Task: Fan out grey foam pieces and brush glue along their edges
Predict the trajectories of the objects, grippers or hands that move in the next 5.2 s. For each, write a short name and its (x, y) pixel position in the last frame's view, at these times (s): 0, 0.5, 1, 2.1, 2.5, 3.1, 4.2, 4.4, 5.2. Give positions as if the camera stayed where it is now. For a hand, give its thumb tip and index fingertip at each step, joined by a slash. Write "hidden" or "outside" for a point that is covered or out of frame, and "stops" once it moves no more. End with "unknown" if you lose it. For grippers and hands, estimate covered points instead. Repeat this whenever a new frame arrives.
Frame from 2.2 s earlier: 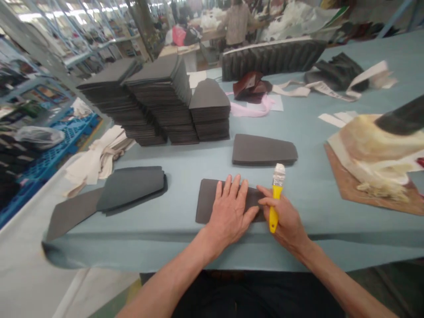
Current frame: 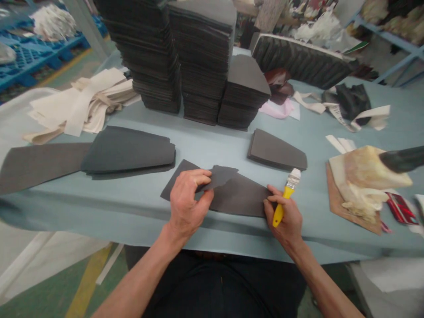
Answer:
yellow-handled glue brush: (286, 196) (277, 194) (262, 186) (260, 189) (277, 186) (302, 192) (299, 198) (298, 196) (301, 198)
dark grey tapered foam piece: (197, 181) (215, 185) (210, 185) (214, 187) (222, 186) (246, 190) stops
left hand: (204, 185)/(209, 185) (222, 198)/(229, 198) (225, 202)/(227, 200) (185, 178)/(180, 175) (192, 176)/(189, 174) (212, 185)/(212, 184) (217, 188)/(217, 188) stops
right hand: (266, 200)/(269, 201) (249, 196)/(261, 198) (246, 189)/(249, 188) (247, 196)/(247, 197) (261, 192)/(262, 194) (282, 196)/(286, 198) (277, 199)/(284, 201) (276, 198)/(282, 202) (282, 197)/(287, 200)

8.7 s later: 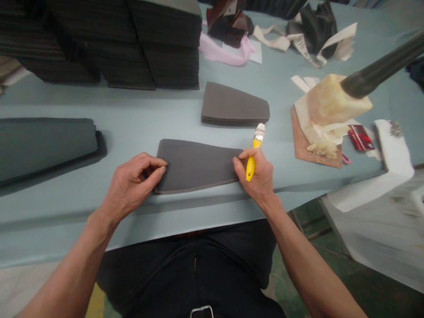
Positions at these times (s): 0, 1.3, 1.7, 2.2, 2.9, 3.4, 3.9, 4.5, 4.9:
left hand: (163, 170)/(164, 169) (158, 165)/(161, 158) stops

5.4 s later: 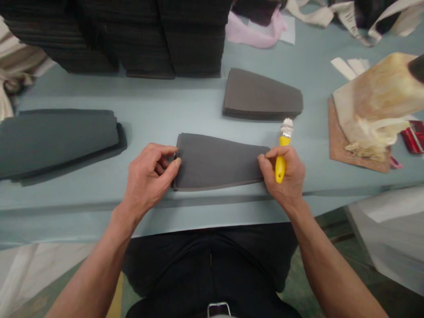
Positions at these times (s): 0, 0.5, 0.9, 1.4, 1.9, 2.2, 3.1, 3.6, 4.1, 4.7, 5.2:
yellow-handled glue brush: (283, 150) (281, 150) (281, 151) (280, 151) (275, 151) (273, 153) (272, 153) (272, 153) (273, 153) (274, 154) (280, 150)
left hand: (178, 162)/(178, 155) (188, 190)/(179, 154) (187, 191)/(180, 156) (187, 190)/(179, 155) (187, 189)/(178, 154) (186, 188)/(178, 155) (186, 190)/(183, 161) (188, 192)/(183, 161) (188, 190)/(183, 161) (187, 188)/(186, 167) (187, 188)/(187, 168)

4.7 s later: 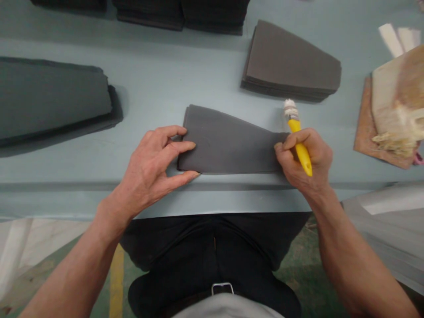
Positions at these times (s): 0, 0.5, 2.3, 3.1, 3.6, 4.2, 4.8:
yellow-handled glue brush: (297, 138) (305, 134) (307, 121) (306, 123) (305, 123) (310, 126) (337, 136)
right hand: (275, 146)/(284, 151) (276, 144)/(285, 146) (274, 141)/(279, 138) (274, 143)/(278, 141) (274, 143)/(277, 141) (274, 145)/(282, 143) (313, 143)/(306, 147)

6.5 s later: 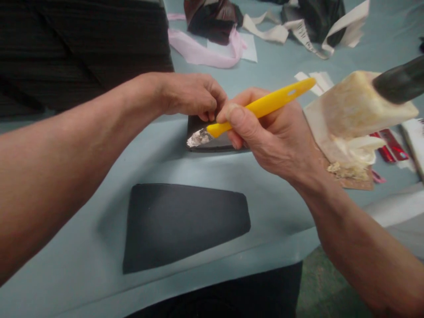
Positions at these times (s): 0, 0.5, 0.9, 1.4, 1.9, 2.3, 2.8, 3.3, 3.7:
yellow-handled glue brush: (252, 110) (248, 111) (246, 111) (273, 110) (321, 103) (341, 99) (365, 99) (336, 45) (258, 30)
right hand: (218, 102)/(223, 128) (207, 109)/(222, 129) (204, 115)/(220, 129) (240, 105)/(243, 127) (296, 93)/(287, 122) (318, 78)/(311, 113) (351, 81)/(340, 106) outside/(311, 60) outside/(242, 51)

